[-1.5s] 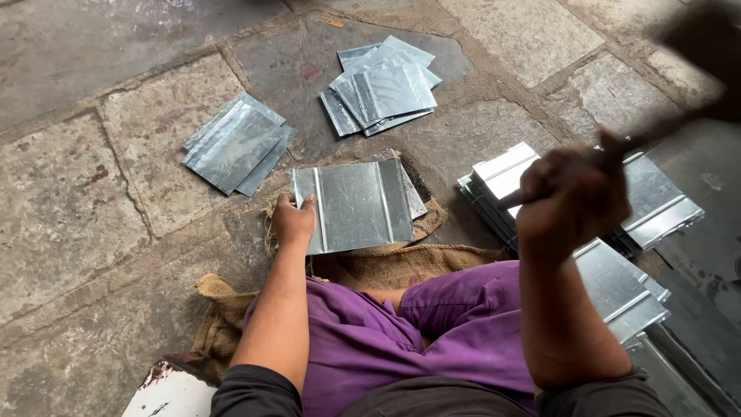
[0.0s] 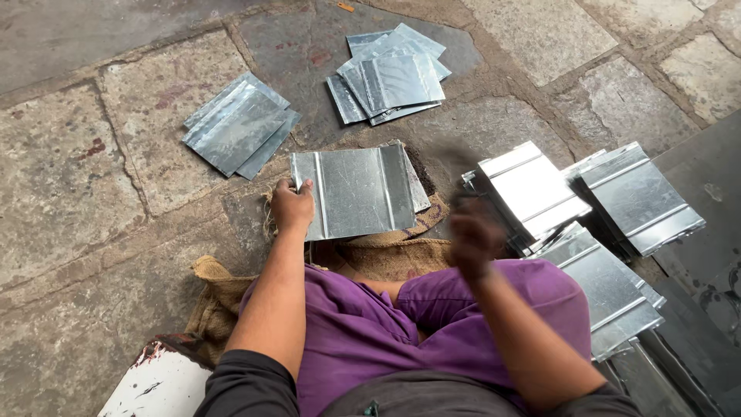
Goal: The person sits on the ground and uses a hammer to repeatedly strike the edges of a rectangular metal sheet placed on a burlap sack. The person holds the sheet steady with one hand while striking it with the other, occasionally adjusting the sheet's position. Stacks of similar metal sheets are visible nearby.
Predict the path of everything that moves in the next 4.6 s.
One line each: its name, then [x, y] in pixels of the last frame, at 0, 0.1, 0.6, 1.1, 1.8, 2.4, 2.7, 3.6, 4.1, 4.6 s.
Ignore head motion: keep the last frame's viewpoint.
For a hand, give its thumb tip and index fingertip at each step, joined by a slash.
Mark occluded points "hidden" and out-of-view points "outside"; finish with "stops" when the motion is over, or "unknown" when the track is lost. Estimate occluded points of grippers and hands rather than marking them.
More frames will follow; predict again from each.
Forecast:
hammer: [465, 176] [413, 193] [546, 206] [655, 162] [677, 201] [631, 102] [409, 206] [575, 81] [439, 152] [416, 196]
ridged rectangular metal sheet: [353, 192] [353, 190] [351, 187] [350, 186] [350, 186] [348, 183] [348, 185] [343, 183] stops
left hand: [309, 181]/[298, 188] [306, 179]/[295, 188] [304, 177]/[295, 184] [304, 177]/[295, 186] [303, 177]/[296, 185] [301, 179]/[293, 186] [300, 179]/[294, 186] [293, 179]/[290, 186] [294, 180]/[290, 187] [304, 178]/[294, 183]
right hand: [458, 213]/[456, 206] [432, 216]/[431, 211] [476, 205]/[476, 191] [577, 204]/[558, 177] [580, 213]/[573, 186] [538, 193]/[539, 177] [434, 227]/[439, 207] [538, 159]/[528, 163] [445, 195]/[445, 184] [432, 224]/[431, 214]

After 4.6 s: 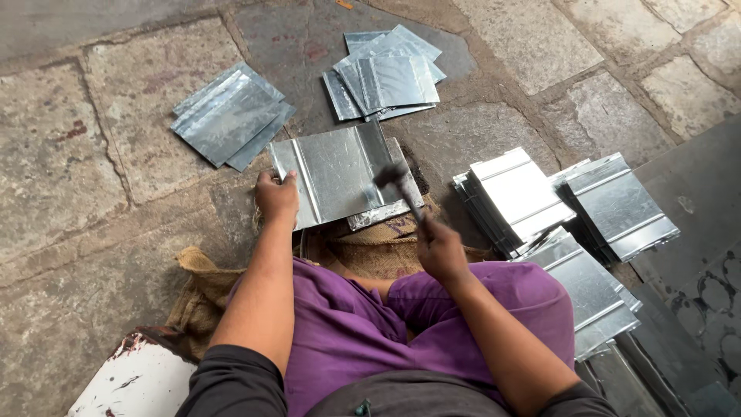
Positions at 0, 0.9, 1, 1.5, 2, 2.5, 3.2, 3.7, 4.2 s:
hammer: [405, 195] [462, 155] [587, 142] [439, 168] [404, 212] [473, 212] [406, 210] [496, 153] [409, 163]
ridged rectangular metal sheet: [336, 175] [338, 175] [338, 175] [335, 173] [333, 176] [330, 172] [328, 173] [345, 191] [342, 200]
left hand: [293, 172]/[282, 176] [291, 173]/[281, 176] [292, 172]/[282, 175] [287, 170]/[280, 174] [286, 173]/[280, 180] [282, 168]/[276, 173] [279, 171]/[273, 175] [301, 174]/[297, 172] [297, 182]/[294, 185]
right hand: [420, 223]/[420, 213] [457, 196]/[455, 190] [541, 187]/[524, 186] [444, 205]/[441, 196] [414, 231]/[415, 212] [450, 224]/[452, 214] [413, 239]/[415, 225] [491, 196]/[484, 186] [415, 193]/[415, 185]

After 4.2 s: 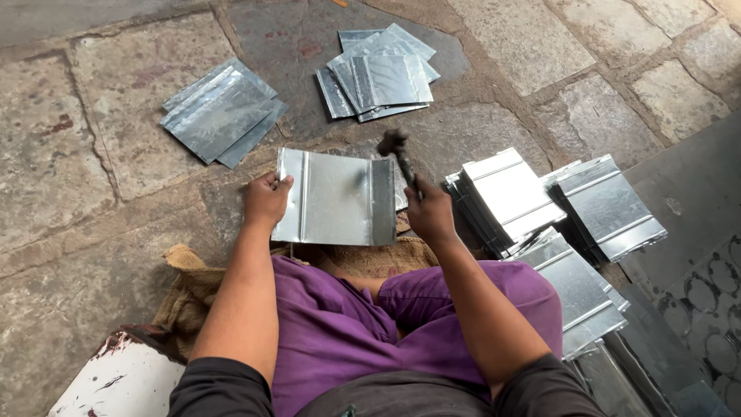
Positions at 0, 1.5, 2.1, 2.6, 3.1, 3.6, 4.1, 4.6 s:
hammer: [403, 162] [421, 174] [498, 144] [412, 185] [404, 192] [495, 210] [624, 200] [615, 173]
ridged rectangular metal sheet: [336, 198] [338, 184] [322, 167] [321, 165] [325, 160] [330, 167] [329, 169] [333, 172]
left hand: [290, 179]/[287, 183] [283, 191]/[273, 197] [289, 160]/[268, 185] [290, 158]/[262, 173] [293, 155]/[271, 173] [296, 160]/[273, 178] [296, 160]/[271, 176] [299, 163]/[282, 178]
right hand: [409, 192]/[409, 185] [424, 204]/[426, 191] [485, 185]/[485, 170] [418, 214]/[416, 208] [433, 210]/[430, 197] [443, 214]/[436, 201] [586, 219]/[562, 191] [555, 199]/[547, 196]

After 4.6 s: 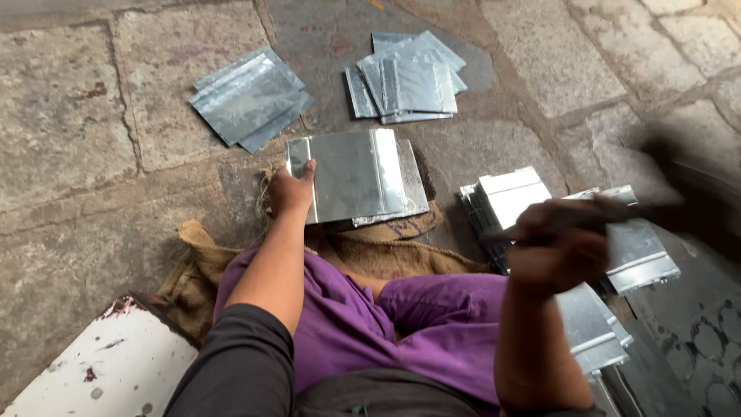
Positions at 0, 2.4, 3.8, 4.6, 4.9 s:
hammer: [643, 212] [515, 165] [635, 219] [392, 192] [578, 161]
left hand: [314, 162]/[295, 174] [308, 165]/[282, 181] stops
right hand: [576, 230]/[567, 226] [481, 213]/[486, 206] [567, 243]/[538, 216] [421, 215]/[414, 223] [534, 206]/[507, 205]

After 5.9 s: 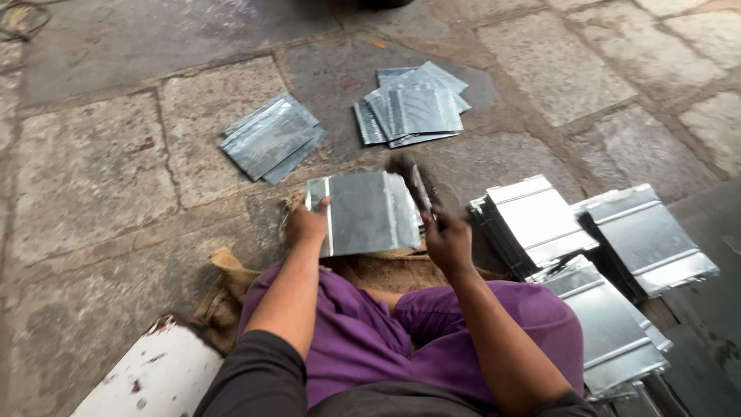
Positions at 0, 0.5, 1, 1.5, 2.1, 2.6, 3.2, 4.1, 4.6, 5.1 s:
hammer: [415, 185] [432, 186] [456, 184] [445, 176] [408, 187] [409, 181] [428, 182] [456, 155] [444, 177] [434, 182]
right hand: [430, 213]/[427, 215] [440, 211]/[434, 222] [451, 211]/[443, 206] [439, 208]/[435, 205] [421, 210]/[421, 200] [421, 206]/[424, 191] [439, 209]/[437, 203] [453, 211]/[454, 196] [449, 222]/[453, 209] [438, 215]/[444, 204]

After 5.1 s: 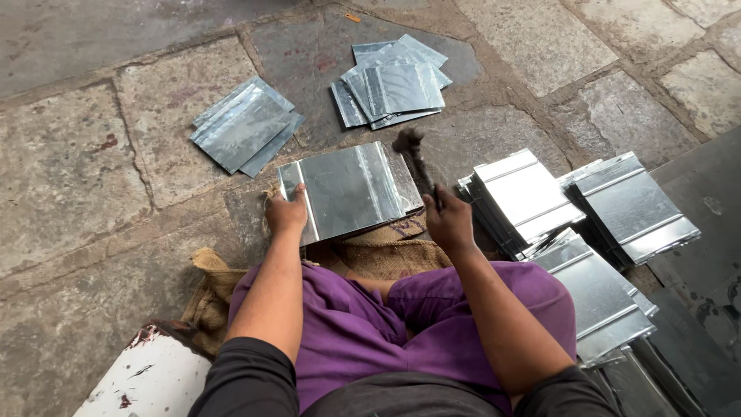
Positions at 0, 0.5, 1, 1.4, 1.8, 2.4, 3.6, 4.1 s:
hammer: [418, 162] [424, 163] [432, 160] [425, 181] [437, 195] [447, 206] [420, 194] [416, 199]
ridged rectangular metal sheet: [340, 192] [340, 193] [338, 187] [336, 186] [337, 186] [323, 180] [360, 182] [365, 180]
left hand: [303, 181]/[288, 195] [301, 182]/[281, 191] [299, 182]/[291, 194] [296, 181]/[288, 193] [291, 183]/[290, 195] [298, 202]/[295, 213] [329, 212]/[322, 223] [329, 193]/[300, 187]
right hand: [425, 195]/[430, 184] [432, 205]/[432, 196] [438, 207]/[441, 192] [432, 219]/[436, 206] [435, 220]/[439, 220] [436, 219]/[436, 225] [430, 229]/[436, 212] [432, 228]/[435, 215]

